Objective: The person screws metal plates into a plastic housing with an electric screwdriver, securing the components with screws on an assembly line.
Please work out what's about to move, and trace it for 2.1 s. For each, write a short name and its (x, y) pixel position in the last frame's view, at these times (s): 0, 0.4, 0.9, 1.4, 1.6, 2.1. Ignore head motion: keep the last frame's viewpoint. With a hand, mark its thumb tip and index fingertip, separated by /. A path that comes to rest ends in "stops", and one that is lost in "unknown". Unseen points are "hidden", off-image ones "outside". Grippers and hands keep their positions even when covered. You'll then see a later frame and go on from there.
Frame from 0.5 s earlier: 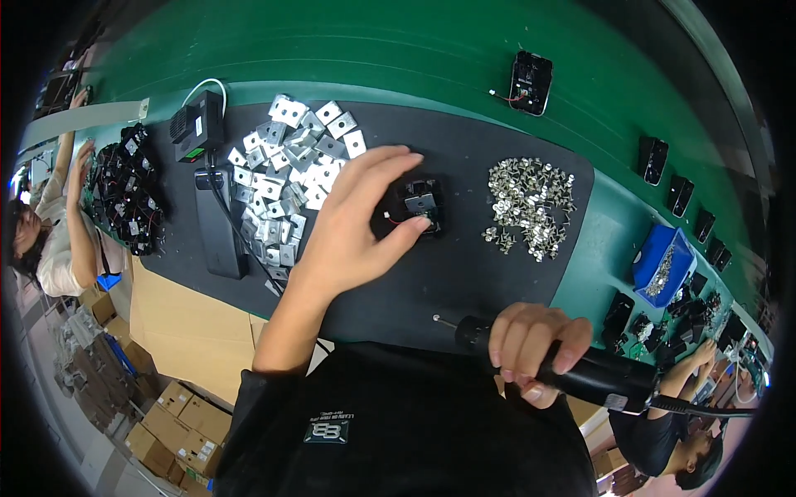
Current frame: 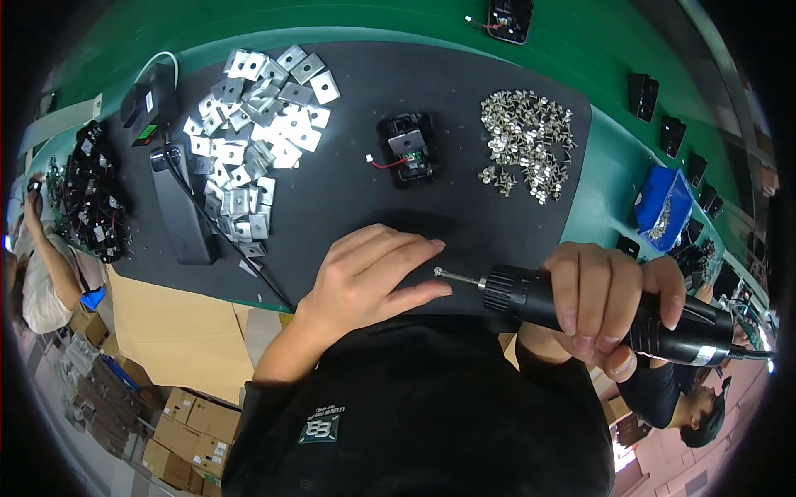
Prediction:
black electric screwdriver: (603, 311) (595, 314) (597, 302) (584, 256) (578, 231) (572, 227)
black plastic housing with metal plate and red wire: (408, 149) (408, 149) (408, 149) (424, 175) stops
small silver screw: (439, 271) (436, 278) (440, 260) (420, 175) (411, 162) (406, 160)
left hand: (442, 287)/(432, 246) (448, 290)/(438, 266) (437, 286)/(426, 227) (427, 208)/(417, 128) (437, 216)/(423, 135) (440, 217)/(426, 135)
right hand: (613, 367)/(678, 316) (600, 381)/(668, 328) (605, 358)/(670, 305) (605, 337)/(690, 259) (594, 307)/(681, 220) (580, 303)/(673, 218)

